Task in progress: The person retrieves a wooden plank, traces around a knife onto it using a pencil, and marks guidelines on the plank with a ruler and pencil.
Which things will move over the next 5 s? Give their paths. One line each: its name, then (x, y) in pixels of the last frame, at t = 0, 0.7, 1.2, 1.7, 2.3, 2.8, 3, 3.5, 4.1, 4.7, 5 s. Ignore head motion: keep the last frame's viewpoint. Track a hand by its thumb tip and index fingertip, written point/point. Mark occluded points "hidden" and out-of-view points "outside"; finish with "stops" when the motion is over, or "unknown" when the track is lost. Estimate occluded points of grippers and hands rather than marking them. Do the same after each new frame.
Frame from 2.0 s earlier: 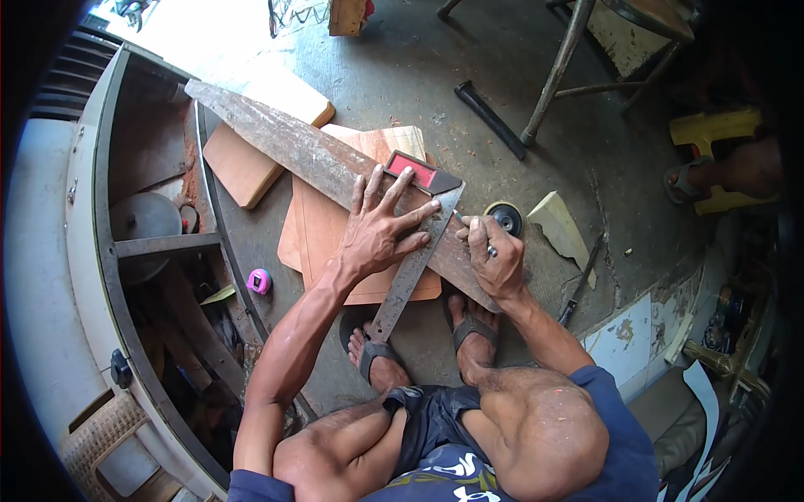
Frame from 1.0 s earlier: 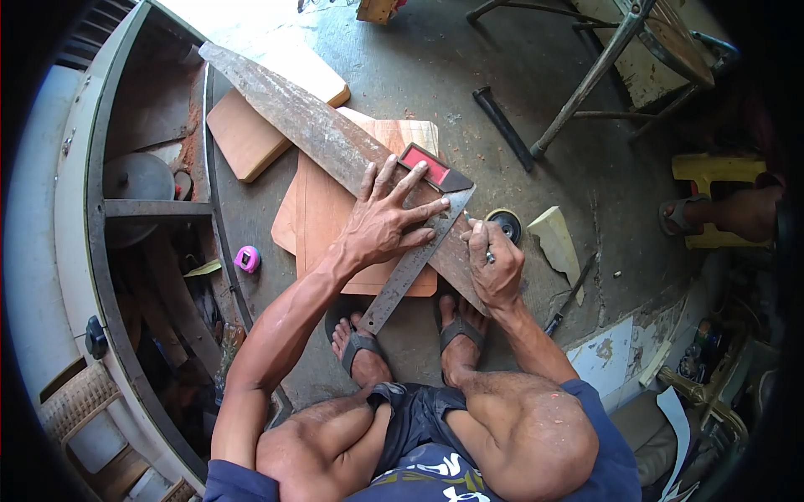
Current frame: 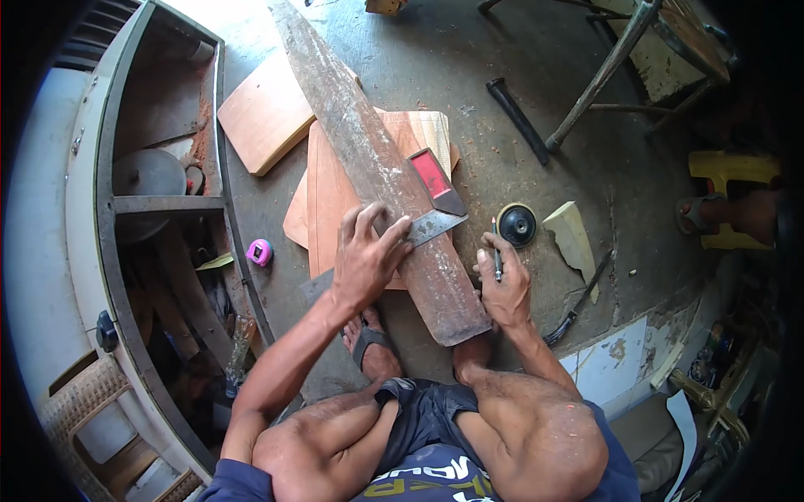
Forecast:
steel try square with red handle: (410, 236) (397, 189) (394, 240) (406, 238) stops
dark pencil: (496, 251) (483, 261) (471, 269) (469, 302) (473, 305) (473, 308) (474, 309) (475, 283) (453, 273) (461, 287) (465, 295)
left hand: (408, 254)/(410, 224) (406, 213)/(395, 215) (408, 256)/(396, 255) (416, 269)/(397, 249) (418, 276)/(403, 238) stops
right hand: (481, 254)/(487, 238) (460, 271)/(472, 248) (454, 280)/(459, 259) (452, 305)/(458, 297) (456, 307)/(461, 302) (456, 310)/(460, 303) (456, 311)/(460, 303) (467, 279)/(460, 265) (443, 274)/(439, 255) (449, 280)/(445, 263) (452, 293)/(450, 273)

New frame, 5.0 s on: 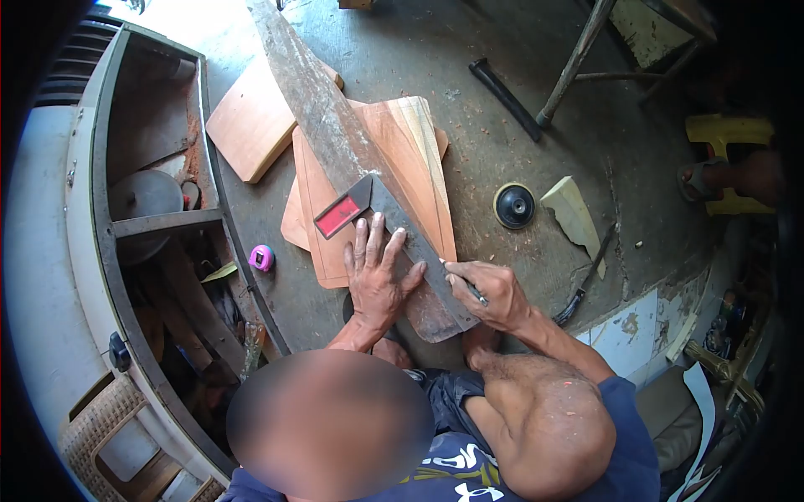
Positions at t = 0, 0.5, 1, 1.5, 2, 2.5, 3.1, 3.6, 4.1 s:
steel try square with red handle: (404, 228) (405, 226) (405, 227) (405, 228) (407, 225) (421, 193) stops
dark pencil: (465, 282) (474, 269) (453, 262) (459, 261) (484, 275) (503, 246) (510, 233) (515, 226) (520, 230)
right hand: (451, 281)/(447, 261) (460, 271)/(454, 252) (443, 265)/(436, 245) (446, 259)/(438, 241) (471, 274)/(465, 263) (480, 254)/(496, 225) (489, 238)/(499, 210) (492, 233)/(503, 210) (497, 235)/(508, 213)

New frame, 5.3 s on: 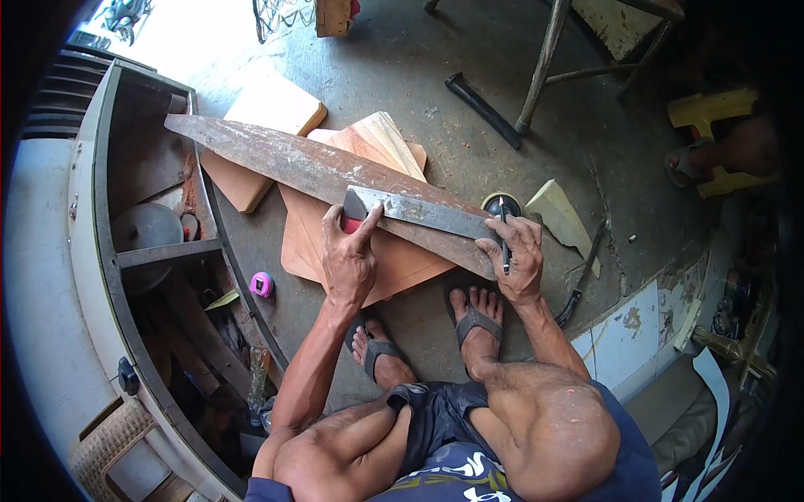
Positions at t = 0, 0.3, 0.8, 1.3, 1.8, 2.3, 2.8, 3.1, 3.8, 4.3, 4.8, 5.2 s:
dark pencil: (505, 237) (503, 237) (504, 238) (531, 236) (543, 246) (535, 255) (445, 239) (472, 246) (485, 248) (477, 247) (503, 257) (509, 264)
right hand: (482, 243)/(490, 221) (482, 242)/(490, 221) (482, 241)/(491, 221) (509, 237)/(519, 217) (526, 241)/(531, 226) (523, 236)/(526, 220) (434, 237)/(433, 226) (460, 246)/(459, 235) (473, 252)/(470, 237) (469, 253)/(463, 236) (492, 257)/(490, 244) (498, 263)/(495, 249)

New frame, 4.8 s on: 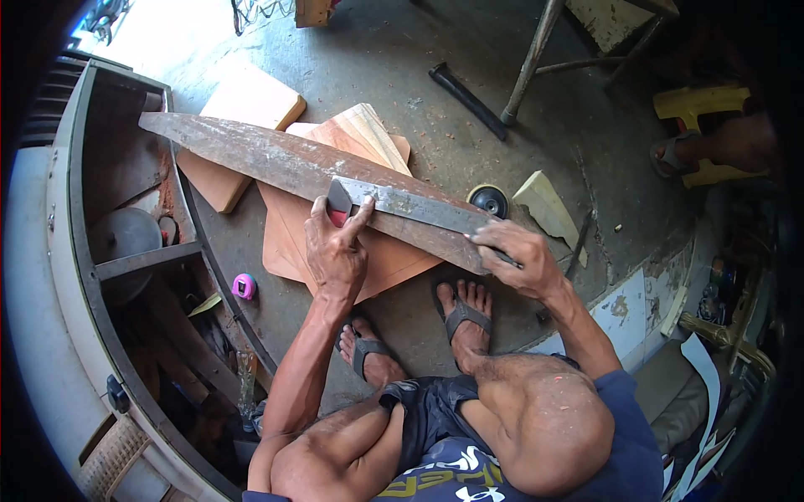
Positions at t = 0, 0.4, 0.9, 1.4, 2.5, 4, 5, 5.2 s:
long rusty tapered metal blade: (306, 167) (306, 167) (306, 167) (306, 167) (316, 168) (326, 168) stops
steel try square with red handle: (392, 201) (393, 202) (374, 213) (408, 231) (378, 223) (385, 212) stops
dark pencil: (494, 252) (501, 259) (539, 234) (540, 242) (527, 248) (489, 235) (502, 235) (501, 234)
left hand: (344, 237)/(368, 201) (343, 237)/(368, 201) (321, 234)/(342, 208) (347, 234)/(377, 209) (348, 219)/(348, 188) (353, 209)/(360, 173) stops
right hand: (483, 253)/(480, 239) (489, 258)/(486, 244) (528, 223)/(528, 205) (529, 227)/(525, 216) (512, 228)/(515, 211) (477, 219)/(475, 206) (487, 219)/(489, 208) (490, 220)/(491, 209)

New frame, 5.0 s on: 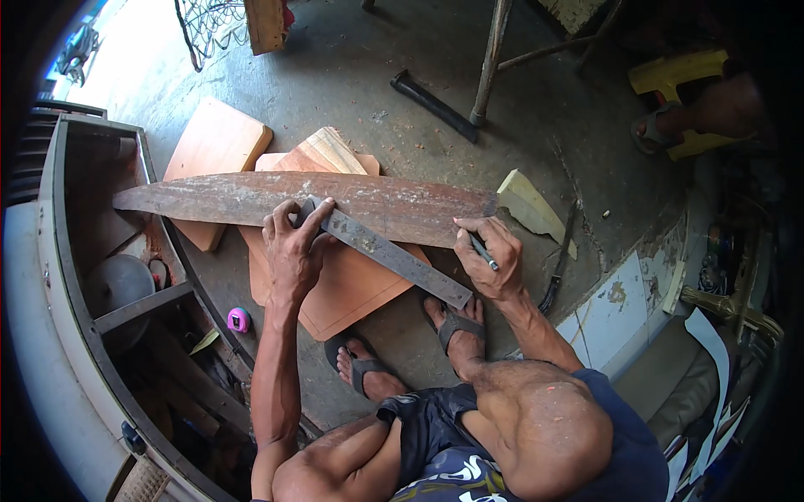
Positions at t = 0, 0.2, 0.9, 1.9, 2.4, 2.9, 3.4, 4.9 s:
long rusty tapered metal blade: (299, 197) (300, 197) (294, 198) (289, 198) (277, 199) (285, 200) (263, 201) (254, 235)
steel try square with red handle: (359, 237) (360, 237) (360, 236) (359, 235) (361, 234) (363, 246) (359, 246) (335, 374)
dark pencil: (479, 247) (477, 247) (483, 250) (491, 254) (514, 240) (506, 272) (486, 247) (384, 278)
left hand: (327, 238)/(327, 201) (328, 238)/(330, 202) (328, 237)/(329, 203) (326, 238)/(327, 203) (324, 236)/(326, 204) (322, 247)/(325, 214) (318, 244)/(321, 215) (347, 403)/(335, 401)
right hand: (462, 233)/(461, 221) (464, 233)/(463, 222) (469, 237)/(467, 229) (469, 243)/(469, 234) (469, 223)/(469, 214) (483, 250)/(481, 244) (461, 235)/(465, 224) (357, 283)/(346, 267)

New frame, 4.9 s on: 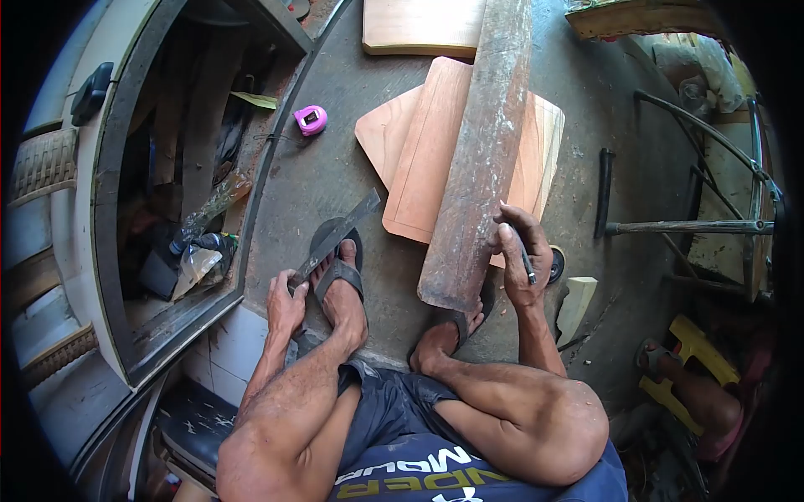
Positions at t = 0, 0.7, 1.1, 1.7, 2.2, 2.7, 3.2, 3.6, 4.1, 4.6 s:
long rusty tapered metal blade: (494, 107) (496, 111) (469, 102) stops
steel try square with red handle: (322, 251) (315, 236) stops
dark pencil: (521, 251) (530, 269) (496, 251) (515, 258) (466, 259) (438, 232) (487, 205) (505, 249) (502, 229) (501, 245)
left hand: (305, 286)/(294, 272) (452, 278)/(434, 245) (399, 260)/(396, 231) (417, 270)/(409, 235) (426, 272)/(417, 231) (409, 264)/(398, 225) stops
right hand: (500, 230)/(501, 210) (514, 242)/(509, 222) (473, 237)/(471, 219) (496, 240)/(494, 223) (447, 256)/(447, 243) (420, 234)/(427, 230) (460, 201)/(450, 186) (483, 237)/(478, 222) (482, 215)/(479, 202) (479, 231)/(476, 217)

